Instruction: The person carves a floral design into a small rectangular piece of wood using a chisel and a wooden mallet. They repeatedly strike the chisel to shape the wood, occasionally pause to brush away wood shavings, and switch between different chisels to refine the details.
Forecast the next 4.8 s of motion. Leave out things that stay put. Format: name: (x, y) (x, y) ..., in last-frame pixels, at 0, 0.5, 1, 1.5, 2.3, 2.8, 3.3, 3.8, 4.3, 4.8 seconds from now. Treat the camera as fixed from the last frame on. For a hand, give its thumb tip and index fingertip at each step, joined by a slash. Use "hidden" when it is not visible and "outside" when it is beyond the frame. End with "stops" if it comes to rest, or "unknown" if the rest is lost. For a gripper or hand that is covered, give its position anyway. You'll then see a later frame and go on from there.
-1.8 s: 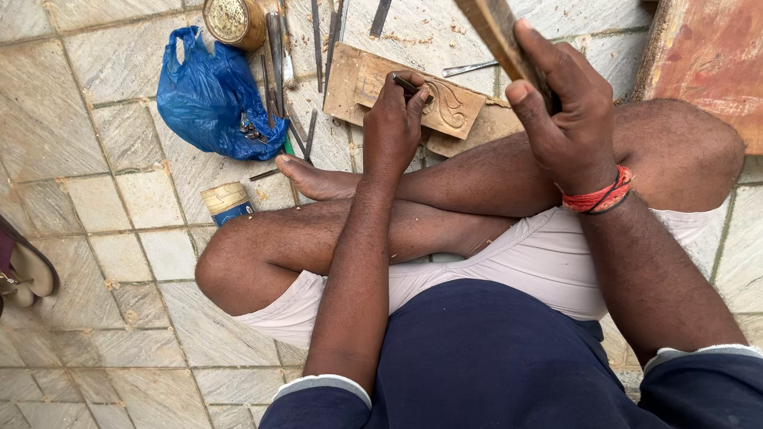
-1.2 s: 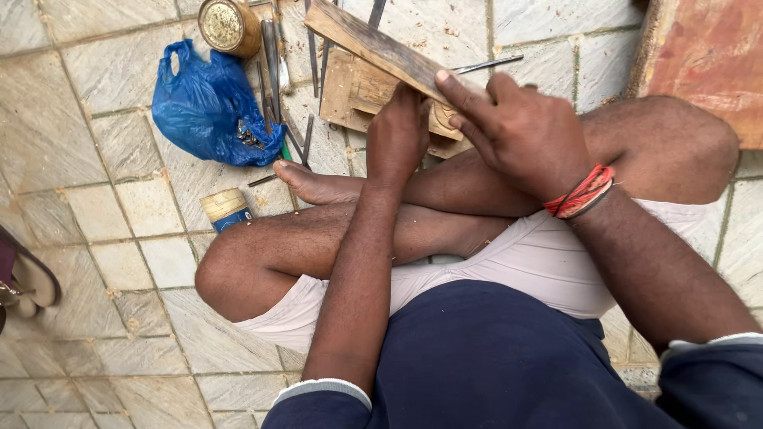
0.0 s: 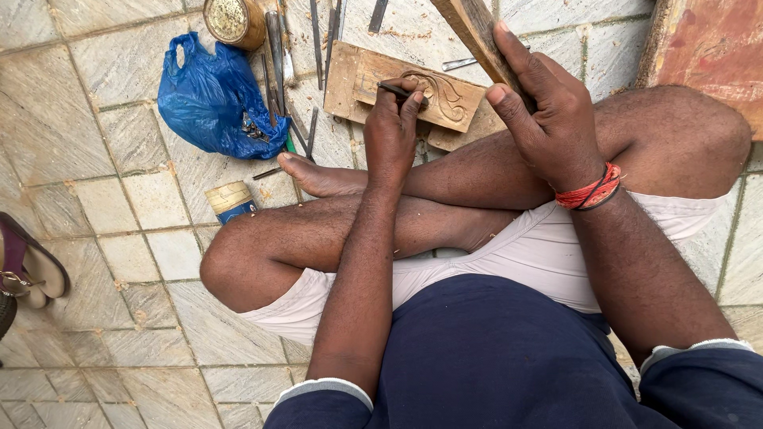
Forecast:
wooden mallet stick: (475, 30) (465, 39) (446, 46) (416, 35) outside outside (322, 47) outside (317, 47) (316, 35)
dark thin carving chisel: (401, 91) (414, 85) (422, 85) (424, 92) (398, 82) (400, 79) (400, 79) (396, 72) (394, 65) (390, 64)
left hand: (419, 94)/(413, 89) (432, 96)/(424, 86) (431, 100)/(415, 73) (431, 101)/(424, 86) (417, 91)/(416, 81) (415, 90)/(414, 80) (415, 86)/(410, 82) (412, 81)/(410, 76) (410, 79)/(406, 73) (404, 78)/(402, 70)
right hand: (488, 93)/(507, 31) (486, 103)/(507, 43) (472, 125)/(498, 53) (447, 136)/(440, 74) (514, 115)/(535, 53) (519, 128)/(551, 48) (464, 144)/(480, 46) (465, 137)/(488, 26) (464, 130)/(474, 37) (467, 130)/(477, 38)

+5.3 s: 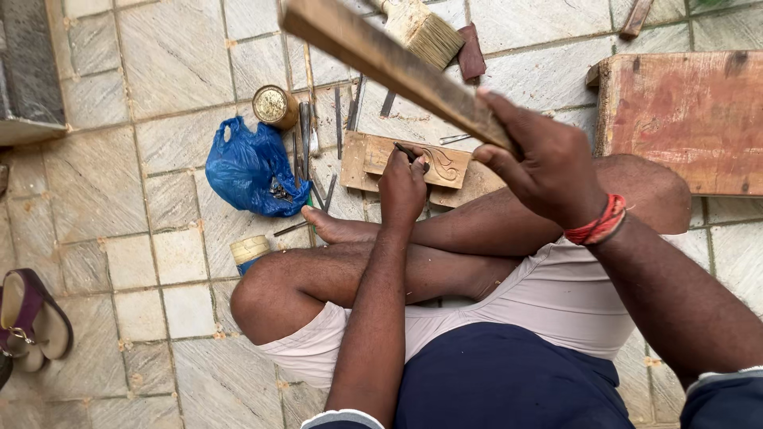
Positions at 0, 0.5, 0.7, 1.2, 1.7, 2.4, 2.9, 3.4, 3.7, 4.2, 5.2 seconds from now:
wooden mallet stick: (396, 72) (387, 80) (416, 88) (413, 136) (527, 27) (532, 61) stops
dark thin carving chisel: (407, 151) (405, 150) (416, 153) (417, 158) (307, 120) (315, 135) (320, 145) (314, 118) (366, 117) (473, 113) (459, 102)
flower-carved wood block: (416, 162) (416, 162) (416, 162) (416, 162) (416, 162) (416, 162) (408, 168) (451, 156) (460, 159) (467, 157) (467, 157)
flat wooden support board: (355, 162) (355, 162) (355, 162) (355, 162) (355, 162) (355, 162) (355, 162) (395, 184) (408, 187) stops
worn wooden support board: (471, 187) (471, 187) (471, 187) (471, 187) (471, 187) (471, 187) (471, 187) (513, 145) (534, 139) stops
bunch of thin flat steel chisels: (349, 112) (349, 112) (349, 112) (349, 112) (349, 112) (349, 112) (349, 112) (349, 112) (325, 90) (341, 85) (405, 110)
left hand: (419, 161)/(413, 161) (418, 157)/(417, 154) (424, 164)/(419, 158) (425, 166)/(414, 155) (321, 124)/(323, 129) (234, 153)/(206, 162) (303, 147)/(305, 146) (317, 130)/(313, 130) (364, 112)/(359, 109) (381, 107)/(367, 99) (321, 96)/(287, 69)
right hand: (480, 155)/(489, 99) (476, 159)/(483, 98) (460, 154)/(460, 102) (472, 176)/(463, 126) (548, 82)/(540, 98) (530, 111)/(564, 103) (432, 177)/(429, 117) (454, 163)/(423, 131) (434, 182)/(419, 127) (476, 94)/(462, 101) (457, 99)/(445, 106)

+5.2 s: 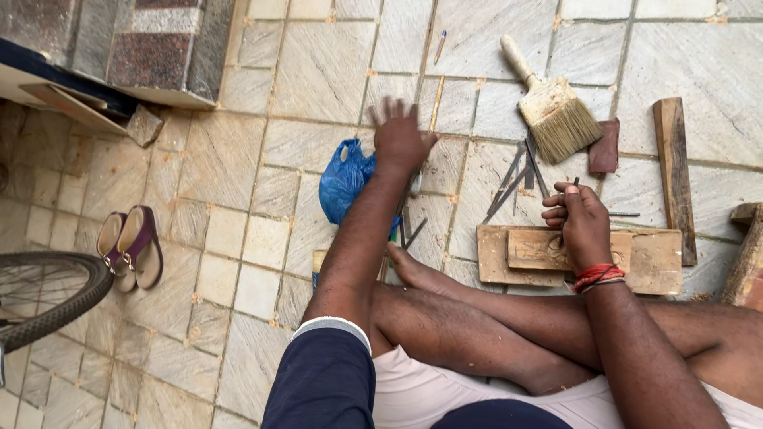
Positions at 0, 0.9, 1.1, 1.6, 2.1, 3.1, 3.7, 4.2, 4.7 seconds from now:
dark thin carving chisel: (573, 188) (572, 185) (576, 184) (574, 182) (571, 180) (574, 197) (664, 206) (655, 210) (648, 211)
blue plastic bag: (347, 185) (347, 185) (347, 185) (305, 218) (274, 259) (276, 258) (260, 266) stops
wide paintbrush: (552, 108) (552, 108) (552, 108) (552, 108) (552, 108) (552, 108) (552, 108) (540, 99) (513, 85)
bunch of thick metal gouges: (408, 209) (408, 209) (398, 199) (358, 245) (343, 250) (321, 258) (310, 261) stops
thin pale wooden stick: (436, 105) (436, 105) (411, 125) (354, 170) (313, 215) (308, 225) (290, 227) stops
left hand: (434, 136)/(412, 103) (504, 117)/(488, 86) (442, 170)/(445, 137) (382, 232)/(381, 199) (352, 266)/(339, 234) (330, 317)/(348, 278) (342, 254)/(351, 236) (517, 83)/(554, 60) (475, 93)/(495, 73)
right hand: (573, 185)/(555, 186) (571, 186)/(554, 185) (574, 185)/(558, 185) (572, 181)/(556, 182) (569, 181)/(553, 182) (581, 182)/(561, 181) (648, 210)/(659, 207) (633, 233)/(649, 208) (624, 231)/(652, 228)

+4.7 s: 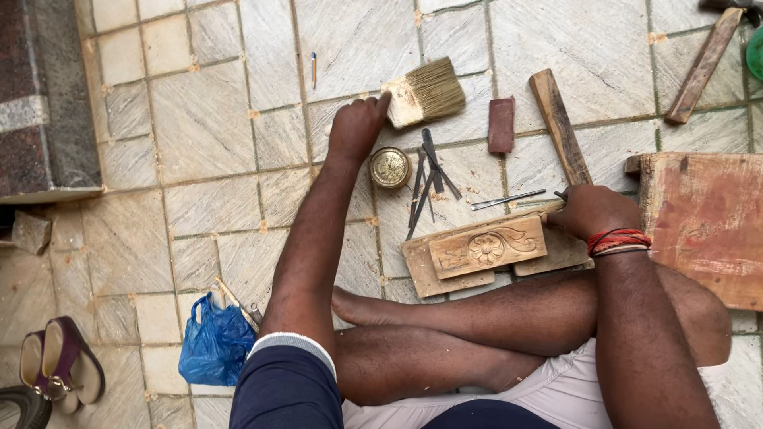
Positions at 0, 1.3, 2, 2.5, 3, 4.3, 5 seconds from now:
dark thin carving chisel: (561, 197) (548, 216) (538, 218) (534, 213) (529, 208) (529, 226) (527, 227)
round golden-brown wooden cylinder: (390, 169) (235, 334) (226, 343) stops
yellow and blue pencil: (314, 70) (314, 70) (314, 70) (318, 88) (324, 288) hidden hidden
left hand: (371, 116)/(384, 91) (247, 334)/(200, 328) (318, 92)/(303, 90) (320, 95)/(308, 96) (322, 291)/(327, 249) outside outside
right hand: (545, 222)/(571, 210) (540, 241)/(553, 220) (527, 244)/(543, 224) (526, 238)/(539, 219) (522, 236)/(540, 220) (525, 248)/(545, 234) (522, 249)/(545, 236)

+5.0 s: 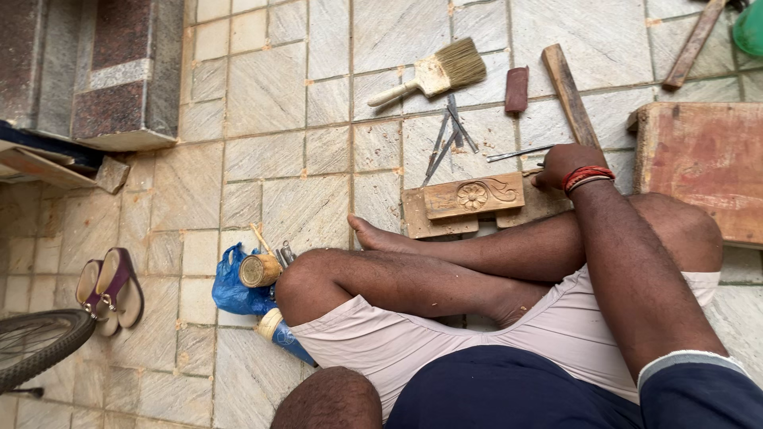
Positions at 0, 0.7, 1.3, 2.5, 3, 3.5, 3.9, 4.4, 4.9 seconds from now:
dark thin carving chisel: (541, 166) (550, 168) (548, 158) (546, 140) (456, 196) (429, 187) (417, 123) (399, 154) (390, 162)
shiny thin carving chisel: (520, 153) (520, 153) (520, 153) (520, 153) (520, 153) (520, 153) (520, 153) (517, 135) (495, 172)
left hand: (281, 214)/(251, 143) (363, 204)/(323, 113) (450, 188)/(426, 126) (490, 240)/(480, 221) (474, 201)/(480, 202) (434, 191)/(434, 185) (414, 146)/(414, 140) (393, 167)/(391, 164) (485, 180)/(487, 173)
right hand: (537, 183)/(557, 175) (543, 184)/(560, 173) (548, 181)/(569, 174) (546, 148)/(560, 155) (458, 189)/(452, 191) outside (551, 140)/(542, 135) (540, 140)/(549, 143) (508, 167)/(502, 156)

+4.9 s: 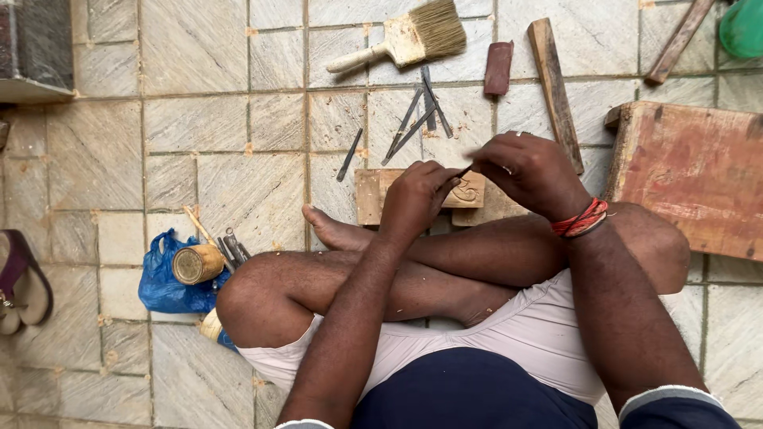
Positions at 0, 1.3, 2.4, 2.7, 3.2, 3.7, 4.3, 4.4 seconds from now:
wooden mallet stick: (554, 95) (368, 165) (378, 155) (456, 89) (583, 76) (573, 73) (569, 72) (569, 68)
dark thin carving chisel: (349, 155) (349, 155) (349, 155) (349, 155) (349, 155) (349, 155) (345, 139) (341, 132)
shiny thin carving chisel: (465, 170) (415, 189) (420, 186) (412, 166) (360, 141) (315, 137) (323, 133) (323, 133)
left hand: (455, 179)/(456, 171) (427, 189)/(417, 186) (433, 189)/(420, 183) (435, 169)/(429, 165) (372, 150)/(357, 135) (317, 160)/(316, 158) (351, 158)/(340, 159) (349, 150)/(340, 156)
right hand: (482, 171)/(477, 157) (433, 197)/(413, 159) (445, 195)/(426, 155) (502, 141)/(495, 99) (573, 100)/(583, 93) (553, 135)/(590, 111) (541, 113)/(559, 112) (549, 100)/(555, 107)

